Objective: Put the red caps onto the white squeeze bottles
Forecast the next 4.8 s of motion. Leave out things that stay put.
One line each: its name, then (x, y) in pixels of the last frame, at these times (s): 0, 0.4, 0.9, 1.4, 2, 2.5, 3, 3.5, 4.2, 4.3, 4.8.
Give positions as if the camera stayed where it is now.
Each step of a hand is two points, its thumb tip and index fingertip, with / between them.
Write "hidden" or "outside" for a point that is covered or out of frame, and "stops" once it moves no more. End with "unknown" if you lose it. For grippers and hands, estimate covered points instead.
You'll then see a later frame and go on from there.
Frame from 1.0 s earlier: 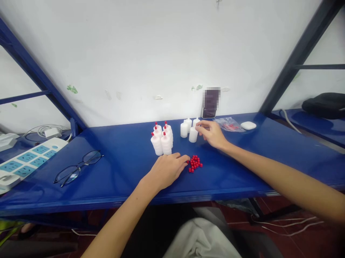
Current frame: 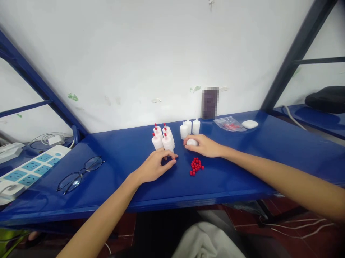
white squeeze bottle: (191, 143) (191, 144) (188, 148) (190, 150) (174, 157) stops
white squeeze bottle: hidden hidden hidden hidden (196, 140) (196, 132) (196, 140) (196, 143) (196, 144) (196, 145) (189, 147)
small red cap: (176, 157) (178, 148) (181, 146) (177, 149) (173, 152) stops
small red cap: hidden hidden hidden hidden hidden hidden hidden hidden (192, 172) (192, 173) (176, 152)
left hand: (176, 161)/(177, 161) (177, 151)/(177, 152) (181, 149)/(183, 145) (184, 154)/(188, 151) (177, 154)/(176, 154) (176, 152)/(172, 139) (181, 158)/(183, 153) (186, 170)/(190, 169) (191, 176)/(192, 172) (191, 175)/(191, 173) (176, 155)/(176, 154)
right hand: (185, 146)/(185, 147) (186, 147)/(182, 144) (182, 151)/(184, 150) (182, 152)/(189, 155) (185, 145)/(189, 142) (192, 137)/(188, 129) (190, 141)/(187, 140) (189, 145)/(187, 146) (188, 147)/(187, 148) (188, 148)/(187, 148) (188, 155)/(183, 152)

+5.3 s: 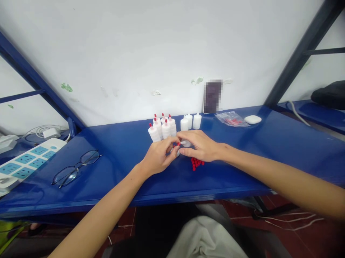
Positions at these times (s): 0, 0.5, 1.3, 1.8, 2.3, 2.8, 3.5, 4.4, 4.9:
white squeeze bottle: (186, 143) (187, 142) hidden hidden (178, 146) hidden hidden hidden hidden
white squeeze bottle: hidden hidden hidden hidden (190, 136) (197, 134) (198, 137) (197, 137) (194, 136)
left hand: (176, 149)/(180, 144) (177, 146)/(181, 140) (182, 151)/(187, 146) (185, 152)/(188, 149) (174, 144)/(174, 144) (175, 146)/(175, 146) (205, 172)/(187, 170) (197, 164)/(186, 170) (181, 143)/(170, 155)
right hand: (177, 151)/(182, 147) (178, 148)/(180, 145) (180, 147)/(186, 150) (180, 148)/(179, 147) (190, 141)/(182, 135) (192, 132)/(189, 133) (191, 129)/(194, 136) (189, 130)/(192, 136) (185, 139)/(183, 139)

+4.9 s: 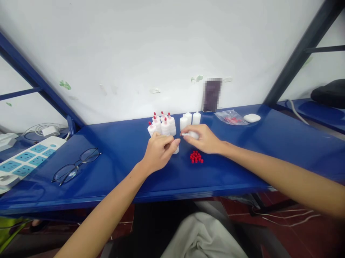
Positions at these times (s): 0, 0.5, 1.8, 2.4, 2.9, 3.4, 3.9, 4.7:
white squeeze bottle: (193, 135) (190, 142) (194, 144) (175, 135) hidden hidden hidden hidden
white squeeze bottle: hidden hidden hidden hidden (200, 136) (190, 139) (191, 142) hidden
left hand: (180, 141)/(169, 153) (185, 146)/(180, 151) (187, 150)/(184, 149) (169, 132)/(163, 143) (175, 134)/(167, 145) (180, 140)/(177, 138) (183, 144)/(188, 140) (184, 145)/(190, 135)
right hand: (184, 137)/(182, 137) (190, 144)/(189, 149) (183, 149)/(196, 153) (189, 126)/(185, 124) (194, 131)/(195, 140) (185, 133)/(185, 143) (183, 143)/(183, 152) (182, 142)/(189, 152)

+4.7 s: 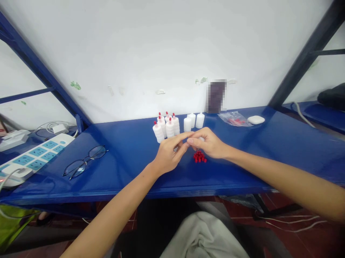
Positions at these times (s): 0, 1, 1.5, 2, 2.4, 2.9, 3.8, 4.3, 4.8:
white squeeze bottle: hidden (191, 142) (177, 134) hidden hidden hidden hidden hidden hidden
white squeeze bottle: hidden hidden (194, 130) (195, 129) (196, 130) (195, 131) (189, 133) (185, 134) (177, 130)
small red cap: hidden hidden hidden hidden hidden hidden hidden (179, 136) (173, 126)
left hand: (188, 145)/(194, 135) (185, 139)/(185, 138) (174, 133)/(174, 133) (181, 142)/(183, 137) (195, 163)/(198, 162) (195, 163)/(195, 161) (189, 147)/(189, 144) (179, 138)/(179, 136) (173, 130)/(175, 125)
right hand: (186, 141)/(193, 152) (188, 133)/(185, 140) (187, 131)/(184, 130) (187, 131)/(184, 127) (195, 130)/(188, 129) (192, 132)/(187, 133) (187, 145)/(182, 152) (189, 137)/(179, 130) (180, 147)/(180, 138)

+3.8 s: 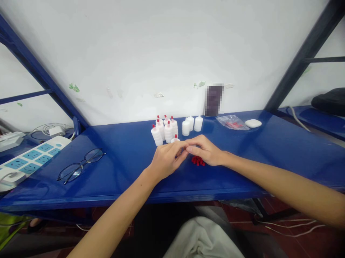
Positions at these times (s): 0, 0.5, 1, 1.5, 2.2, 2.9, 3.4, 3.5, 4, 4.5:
white squeeze bottle: (187, 137) (183, 138) (175, 134) (176, 141) (175, 136) stops
white squeeze bottle: (185, 128) (185, 128) (185, 128) (185, 128) (185, 128) (183, 137) (187, 139) (187, 139) (190, 141) (192, 137)
small red cap: hidden (177, 139) (172, 129) (174, 133) (173, 124) stops
left hand: (188, 151)/(188, 148) (177, 141)/(177, 140) (172, 134)/(173, 128) (175, 137)/(176, 128) (178, 146)/(179, 145) (192, 163)/(200, 155) (194, 163)/(199, 162) (195, 164)/(199, 162) (191, 164)/(194, 163) (190, 164)/(192, 162)
right hand: (186, 149)/(180, 156) (187, 141)/(178, 134) (179, 150)/(178, 141) (179, 148)/(179, 144) (190, 133)/(188, 122) (183, 133)/(183, 133) (187, 134)/(183, 131) (187, 135)/(183, 132) (187, 136)/(183, 135) (185, 139)/(186, 137)

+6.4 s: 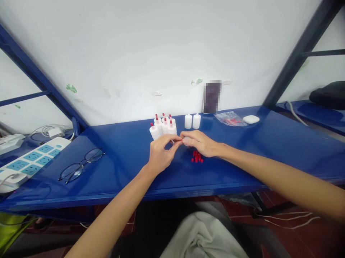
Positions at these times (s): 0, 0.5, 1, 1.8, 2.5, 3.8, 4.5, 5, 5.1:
white squeeze bottle: (188, 140) (188, 142) (178, 141) (164, 146) (162, 146) (162, 146) (162, 146) hidden hidden
white squeeze bottle: hidden hidden hidden (191, 133) (185, 143) (180, 141) (164, 142) (161, 146) (163, 148)
white squeeze bottle: hidden hidden hidden hidden hidden hidden (195, 131) (196, 139) (195, 141)
small red cap: (182, 140) (176, 140) (172, 139) hidden hidden hidden hidden hidden hidden
small red cap: hidden hidden hidden hidden (178, 141) (173, 139) (158, 140) hidden hidden
left hand: (182, 141)/(181, 141) (186, 146)/(187, 142) (174, 142)/(173, 140) (165, 139)/(165, 138) (180, 142)/(178, 141) (172, 139)/(174, 137) (162, 139)/(165, 136) (172, 141)/(173, 141) (173, 142)/(176, 143)
right hand: (181, 140)/(184, 146) (183, 143)/(187, 148) (181, 138)/(180, 139) (184, 137)/(185, 135) (180, 146)/(181, 147) (179, 145)/(178, 145) (189, 133)/(187, 133) (190, 135)/(187, 139) (188, 137)/(189, 144)

